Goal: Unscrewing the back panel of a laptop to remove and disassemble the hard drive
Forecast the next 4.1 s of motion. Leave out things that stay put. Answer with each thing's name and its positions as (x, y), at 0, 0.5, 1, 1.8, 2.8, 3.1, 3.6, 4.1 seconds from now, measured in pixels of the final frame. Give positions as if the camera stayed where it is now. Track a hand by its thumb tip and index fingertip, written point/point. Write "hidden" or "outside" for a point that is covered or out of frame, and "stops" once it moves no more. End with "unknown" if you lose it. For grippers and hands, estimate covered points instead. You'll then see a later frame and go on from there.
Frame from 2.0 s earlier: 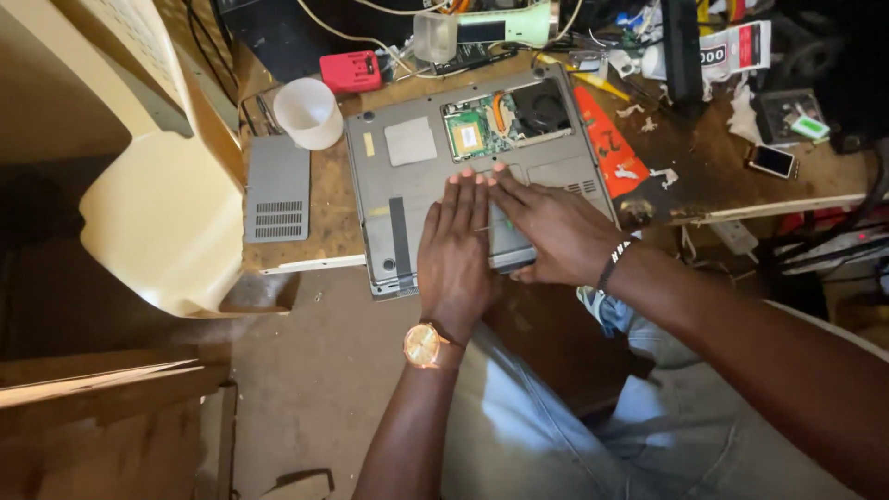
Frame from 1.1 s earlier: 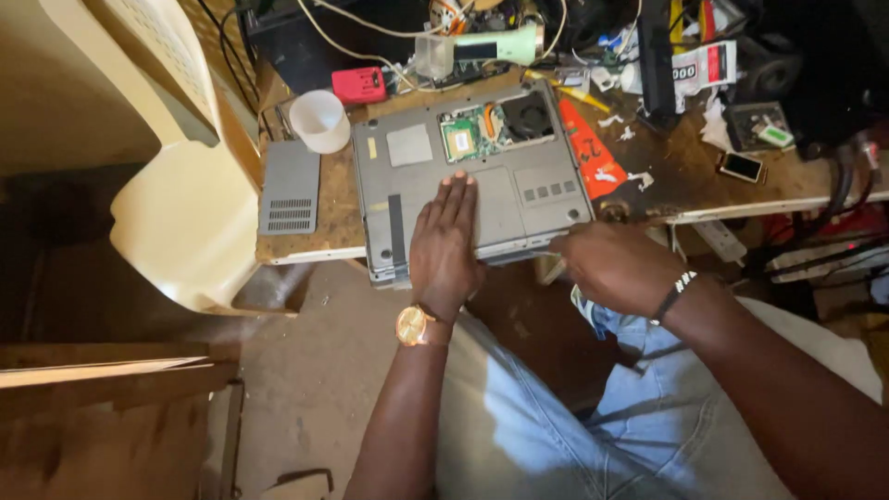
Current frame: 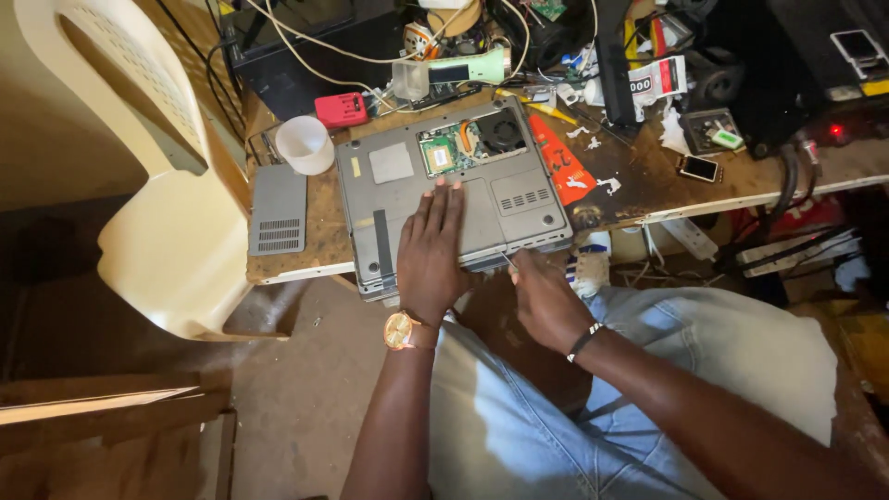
small plain gray cover panel: (475, 217) (482, 215) (488, 215) (492, 214) (481, 214) (478, 214) (469, 198) (382, 176)
green and black screwdriver: (513, 265) (515, 264) (516, 263) (518, 261) (519, 266) (520, 265) (547, 204) (555, 197)
left hand: (476, 279)/(456, 187) (477, 246)/(481, 170) (477, 268)/(477, 184) (508, 271)/(483, 182) (491, 265)/(473, 201) (481, 262)/(484, 217) (467, 233)/(474, 210) (374, 209)/(373, 190)
right hand: (521, 280)/(512, 270) (521, 277)/(515, 274) (521, 276)/(517, 272) (525, 276)/(519, 268) (521, 276)/(519, 274) (522, 272)/(519, 273) (555, 205)/(539, 195) (566, 208)/(546, 188)

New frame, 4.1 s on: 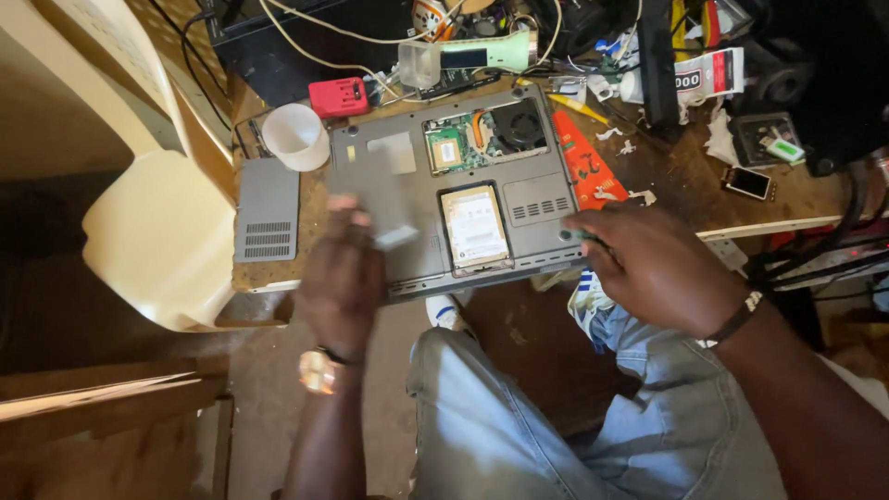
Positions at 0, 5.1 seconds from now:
gray laptop: (454, 193) (493, 196)
small plain gray cover panel: (372, 201) (295, 215)
left hand: (362, 240)/(362, 219) (355, 309)/(349, 325)

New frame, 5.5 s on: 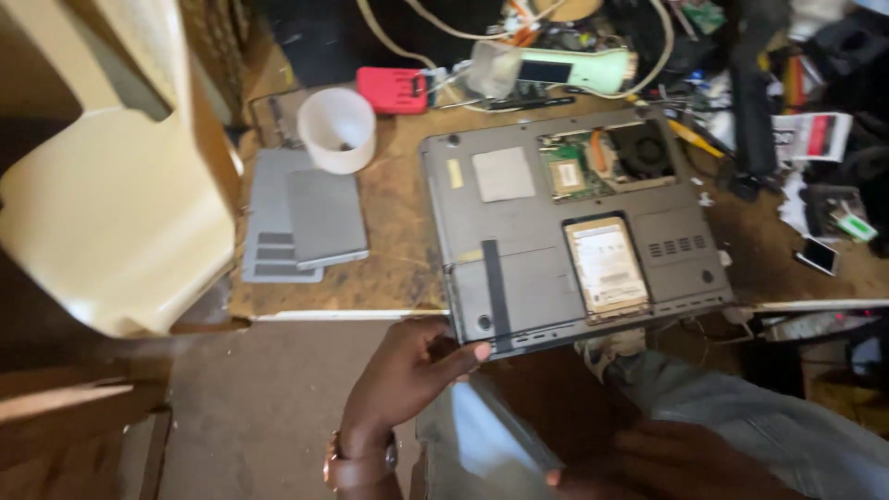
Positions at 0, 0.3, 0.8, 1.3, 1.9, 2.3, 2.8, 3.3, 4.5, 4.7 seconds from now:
gray laptop: (569, 229) (590, 216) (591, 211) (596, 215) (602, 219) stops
green and black screwdriver: hidden hidden hidden (854, 283) (678, 264) (657, 278) (645, 293) hidden (644, 278) (646, 280)
left hand: (490, 346)/(458, 376) (506, 340)/(470, 361) (508, 339)/(484, 357) (509, 341)/(491, 361) (517, 345)/(465, 360) (512, 347)/(467, 368) (505, 349)/(476, 370) (508, 349)/(473, 371) (507, 349)/(464, 368) (509, 350)/(460, 366)

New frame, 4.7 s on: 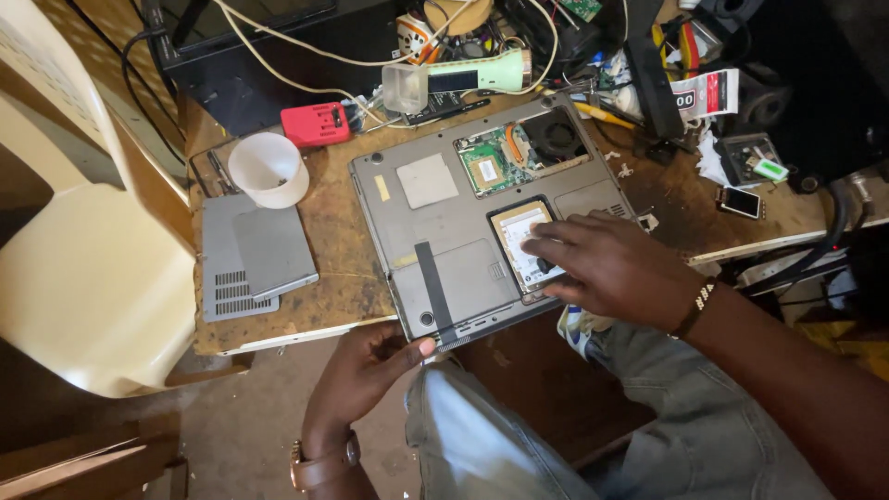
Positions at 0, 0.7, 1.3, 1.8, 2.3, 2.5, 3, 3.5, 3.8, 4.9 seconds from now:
gray laptop: (497, 219) (498, 221) (498, 219) (497, 215) (498, 212) (497, 213) (494, 211) (492, 210) (485, 207) (480, 207)
green and black screwdriver: (546, 264) (548, 264) (576, 250) (594, 210) (565, 236) (558, 248) (553, 256) (555, 244) (552, 245) (557, 265)
left hand: (432, 346)/(387, 366) (431, 346)/(387, 368) (432, 345)/(385, 367) (432, 345)/(385, 364) (432, 340)/(396, 362) (430, 337)/(391, 361) (428, 338)/(396, 358) (423, 338)/(433, 348) (424, 339)/(431, 351) (426, 340)/(397, 363)
right hand: (547, 293)/(523, 249) (546, 287)/(520, 248) (573, 286)/(543, 225) (580, 265)/(563, 207) (550, 277)/(547, 228) (554, 287)/(544, 250) (554, 285)/(548, 260) (550, 277)/(556, 251) (547, 268)/(550, 245) (552, 272)/(555, 250)

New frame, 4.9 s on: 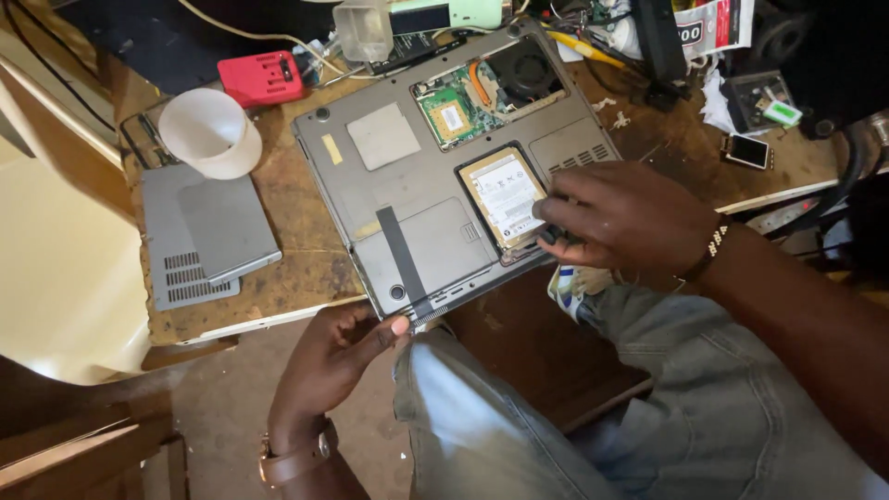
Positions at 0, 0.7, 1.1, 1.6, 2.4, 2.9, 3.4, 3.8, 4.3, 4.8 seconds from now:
green and black screwdriver: (550, 233) (555, 209) (545, 222) (550, 216) (548, 198) (550, 218) (555, 231) (551, 219) (567, 191) (563, 204)
left hand: (407, 321)/(376, 349) (408, 322)/(370, 349) (408, 320)/(374, 345) (419, 278)/(421, 288) (426, 279)/(428, 287) (426, 280)/(428, 283) (425, 279)/(427, 281) (426, 279)/(428, 287) stops
right hand: (545, 241)/(548, 216) (567, 222)/(538, 202) (547, 242)/(517, 208) (544, 240)/(516, 204) (535, 240)/(518, 190) (540, 242)/(519, 201) (539, 238)/(535, 213) (550, 235)/(534, 209) (577, 210)/(550, 187) (563, 220)/(553, 197)

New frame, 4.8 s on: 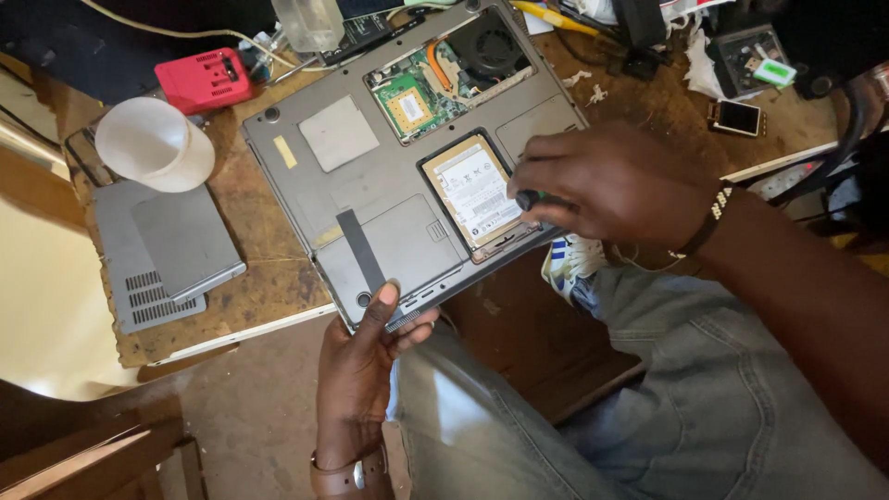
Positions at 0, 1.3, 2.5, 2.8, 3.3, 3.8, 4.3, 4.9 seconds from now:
green and black screwdriver: (529, 200) (521, 210) (510, 222) hidden hidden hidden hidden hidden
right hand: (531, 217)/(518, 193) (519, 237)/(500, 199) (516, 243)/(470, 189) (525, 241)/(470, 198) (516, 243)/(482, 227) (519, 244)/(494, 240) (512, 254)/(505, 257) (501, 256)/(505, 261)

